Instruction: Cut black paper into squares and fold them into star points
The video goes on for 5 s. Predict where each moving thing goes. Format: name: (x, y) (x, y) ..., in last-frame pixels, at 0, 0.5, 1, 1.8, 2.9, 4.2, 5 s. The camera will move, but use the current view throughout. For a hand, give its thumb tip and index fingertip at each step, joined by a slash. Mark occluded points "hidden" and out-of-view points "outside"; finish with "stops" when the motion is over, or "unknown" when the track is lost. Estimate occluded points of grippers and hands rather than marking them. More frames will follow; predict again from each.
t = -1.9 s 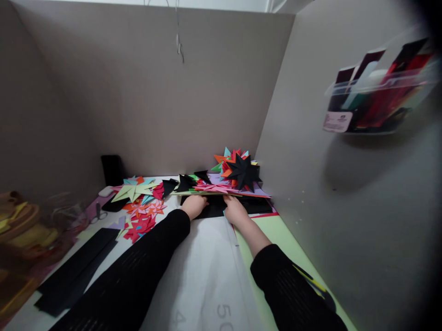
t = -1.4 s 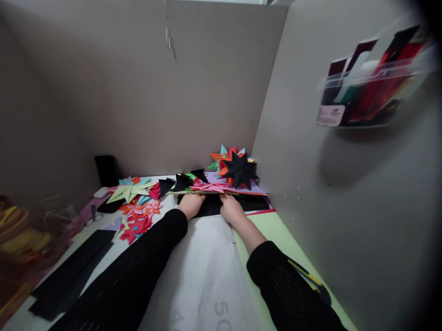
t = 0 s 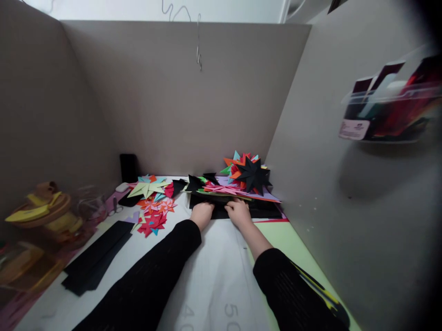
black paper sheet: (220, 208) (216, 209) (197, 218) (140, 270) outside outside outside
stack of colored paper sheets: (238, 194) (236, 198) (235, 200) (234, 208) stops
left hand: (216, 208)/(216, 204) (209, 203)/(209, 201) (186, 224)/(188, 222) (106, 273)/(107, 255) outside/(123, 330) outside outside
right hand: (226, 206)/(226, 208) (224, 203)/(226, 207) (223, 201)/(228, 203) (179, 251)/(186, 222) outside (216, 323)/outside outside

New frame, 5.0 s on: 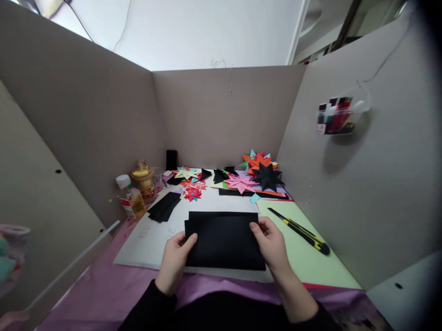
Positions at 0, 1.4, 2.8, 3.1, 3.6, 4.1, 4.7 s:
left hand: (198, 235)/(199, 236) (192, 234)/(189, 231) (193, 234)/(189, 231) (193, 234)/(189, 231) (193, 234)/(189, 232) (194, 235)/(190, 235) (195, 235)/(191, 235)

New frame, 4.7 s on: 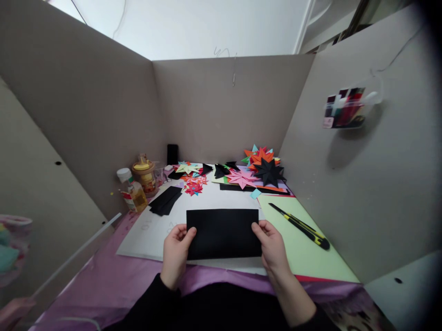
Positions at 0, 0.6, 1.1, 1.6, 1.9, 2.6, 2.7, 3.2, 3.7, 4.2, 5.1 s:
right hand: (253, 224)/(256, 229) (253, 224)/(257, 229) (250, 225)/(258, 235) (250, 225)/(258, 237) (250, 224)/(257, 228) (253, 227)/(252, 217) (253, 227)/(252, 217) (253, 227)/(252, 216) (253, 227)/(252, 215) (255, 227)/(254, 215) (262, 220)/(271, 215)

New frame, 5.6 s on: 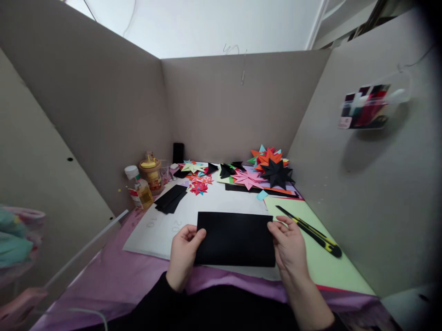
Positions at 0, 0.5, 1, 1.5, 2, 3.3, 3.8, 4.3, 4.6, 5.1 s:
black paper sheet: (235, 238) (235, 239) (225, 216) (223, 212) (223, 213) (213, 212) (209, 213) (215, 213) stops
left hand: (205, 230)/(200, 234) (205, 230)/(200, 234) (201, 208)/(194, 211) (205, 208)/(196, 211) (206, 210)/(197, 211) (192, 212)/(204, 208) (211, 199)/(211, 195) (209, 207)/(209, 203) (201, 216)/(212, 208) (211, 209)/(209, 203)
right hand: (269, 223)/(278, 218) (269, 223)/(278, 219) (248, 200)/(256, 199) (242, 200)/(249, 200) (241, 202)/(246, 199) (229, 202)/(224, 202) (217, 213)/(212, 208) (223, 242)/(213, 231) (204, 244)/(198, 236) (202, 249)/(196, 230)

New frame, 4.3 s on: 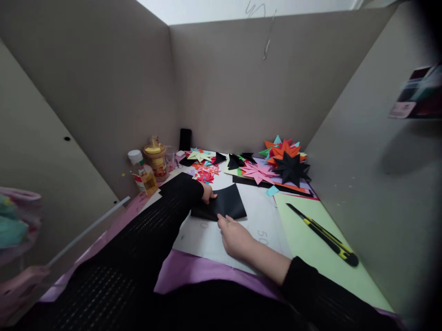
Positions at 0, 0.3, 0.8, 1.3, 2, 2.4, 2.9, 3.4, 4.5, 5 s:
black paper sheet: (220, 204) (217, 207) (218, 206) (216, 207) (213, 208) (210, 208) (209, 205) (210, 207) (215, 207) (217, 208)
left hand: (213, 197)/(214, 193) (205, 206)/(217, 198) (216, 200)/(214, 193) (208, 196)/(205, 190) (198, 194)/(201, 190) (276, 303)/(272, 242) (213, 237)/(209, 216) (182, 224)/(184, 215) (204, 213)/(197, 198) (198, 215)/(195, 203)
right hand: (226, 234)/(216, 221) (206, 235)/(200, 226) (204, 240)/(199, 220) (218, 257)/(225, 230) (252, 224)/(238, 209) (263, 208)/(262, 193) (211, 235)/(212, 215) (210, 241)/(212, 216) (229, 213)/(234, 201) (238, 213)/(243, 203)

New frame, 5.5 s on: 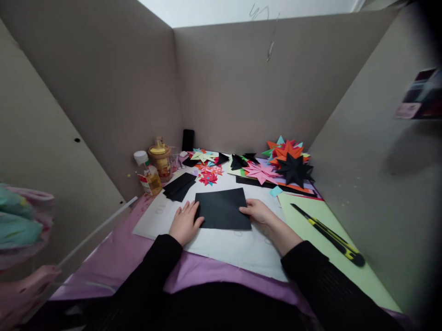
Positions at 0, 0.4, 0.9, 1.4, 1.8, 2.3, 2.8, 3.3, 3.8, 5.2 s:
black paper sheet: (222, 210) (229, 200) (240, 209) (234, 210) (234, 212) (235, 215) (236, 214) (217, 210) (218, 204) (218, 206)
left hand: (201, 217)/(198, 203) (200, 198)/(201, 195) (212, 194)/(209, 190) (202, 194)/(198, 191) (201, 197)/(197, 194) (202, 199)/(197, 196) (204, 199)/(199, 196) (212, 191)/(211, 179) (241, 246)/(244, 223) (226, 239)/(220, 229)
right hand: (238, 208)/(240, 208) (253, 203)/(251, 199) (265, 213)/(263, 210) (268, 206)/(270, 215) (270, 199)/(268, 202) (269, 199)/(270, 208) (272, 198)/(273, 208) (240, 196)/(243, 201) (239, 195)/(240, 194) (232, 229)/(234, 220)

